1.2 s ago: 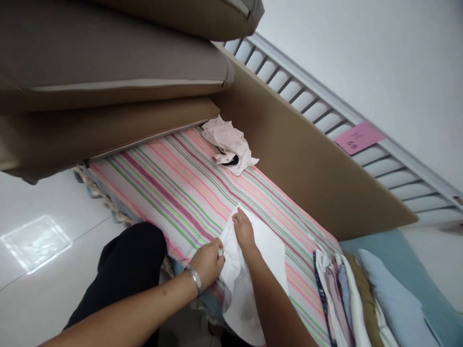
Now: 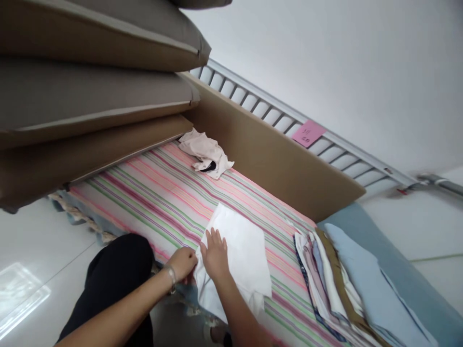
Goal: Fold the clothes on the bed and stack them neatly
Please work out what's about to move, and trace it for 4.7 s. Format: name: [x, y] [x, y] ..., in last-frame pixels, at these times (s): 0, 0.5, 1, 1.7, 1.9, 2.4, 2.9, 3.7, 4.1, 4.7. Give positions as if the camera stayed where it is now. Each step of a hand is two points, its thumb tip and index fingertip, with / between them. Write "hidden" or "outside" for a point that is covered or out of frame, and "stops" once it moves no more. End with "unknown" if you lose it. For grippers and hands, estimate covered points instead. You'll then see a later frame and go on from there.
folded white garment: [235, 258] [236, 267] [240, 271] [240, 260] [242, 254] [245, 257] [239, 257] [239, 268] [241, 264] [238, 255]
left hand: [195, 257]/[198, 265] [191, 269]/[207, 257] [190, 275]/[205, 264] [257, 295]/[256, 294] [254, 278]/[253, 279] [266, 297]/[270, 297] [267, 321]/[264, 310] [179, 290]/[207, 283] [210, 271]/[208, 272] [212, 243]/[206, 246]
right hand: [203, 243]/[207, 231] [247, 276]/[241, 264] [280, 312]/[277, 297] [276, 294]/[273, 280] [273, 292]/[272, 277] [256, 292]/[256, 273] [265, 323]/[256, 302] [261, 334]/[248, 302] [264, 314]/[255, 302] [268, 288]/[262, 285]

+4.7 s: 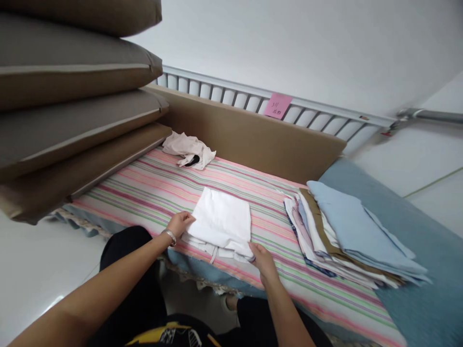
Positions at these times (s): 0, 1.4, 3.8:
folded white garment: [220, 224] [222, 222] [218, 239]
left hand: [195, 218]/[191, 223] [209, 229]/[215, 229] [203, 251]/[191, 254]
right hand: [249, 243]/[247, 244] [242, 248]/[241, 244] [240, 249]/[219, 246]

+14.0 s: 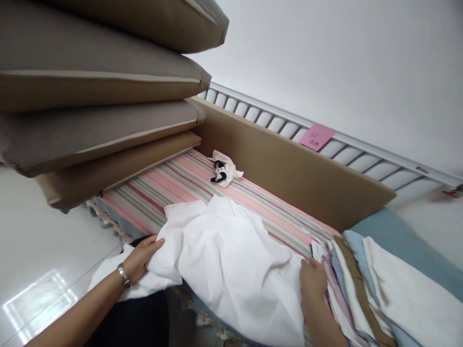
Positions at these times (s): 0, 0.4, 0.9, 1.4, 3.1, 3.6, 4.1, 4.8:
white collared short-sleeve shirt: [224, 262] [215, 254] [207, 255] [206, 252] [228, 279] [244, 281] [264, 285] [368, 229]
left hand: [168, 242]/[171, 239] [166, 241]/[170, 239] [164, 251]/[171, 249] [140, 271]/[143, 279] [140, 275]/[147, 268] unknown
right hand: [301, 257]/[304, 253] [231, 222]/[230, 216] [234, 226]/[232, 225] [226, 223]/[223, 213] unknown

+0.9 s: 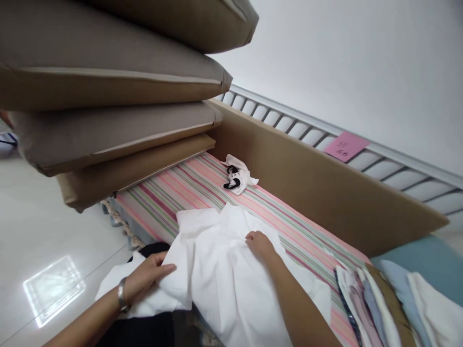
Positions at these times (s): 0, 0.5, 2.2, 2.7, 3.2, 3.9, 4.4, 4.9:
white collared short-sleeve shirt: [221, 272] [220, 270] [248, 311] [270, 322] [301, 336] outside [255, 260] [254, 269]
left hand: [177, 266]/[183, 263] [152, 291]/[153, 299] [151, 296]/[159, 288] unknown
right hand: [250, 241]/[247, 239] [240, 235]/[237, 223] unknown

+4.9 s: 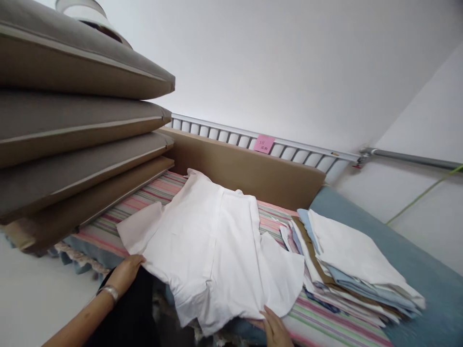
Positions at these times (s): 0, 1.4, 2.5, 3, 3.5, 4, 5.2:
left hand: [140, 263]/[146, 262] [195, 311]/[200, 309] [188, 320]/[197, 283] [180, 283]/[178, 285] [179, 278]/[175, 281] [178, 281]/[175, 283] [178, 295]/[178, 285]

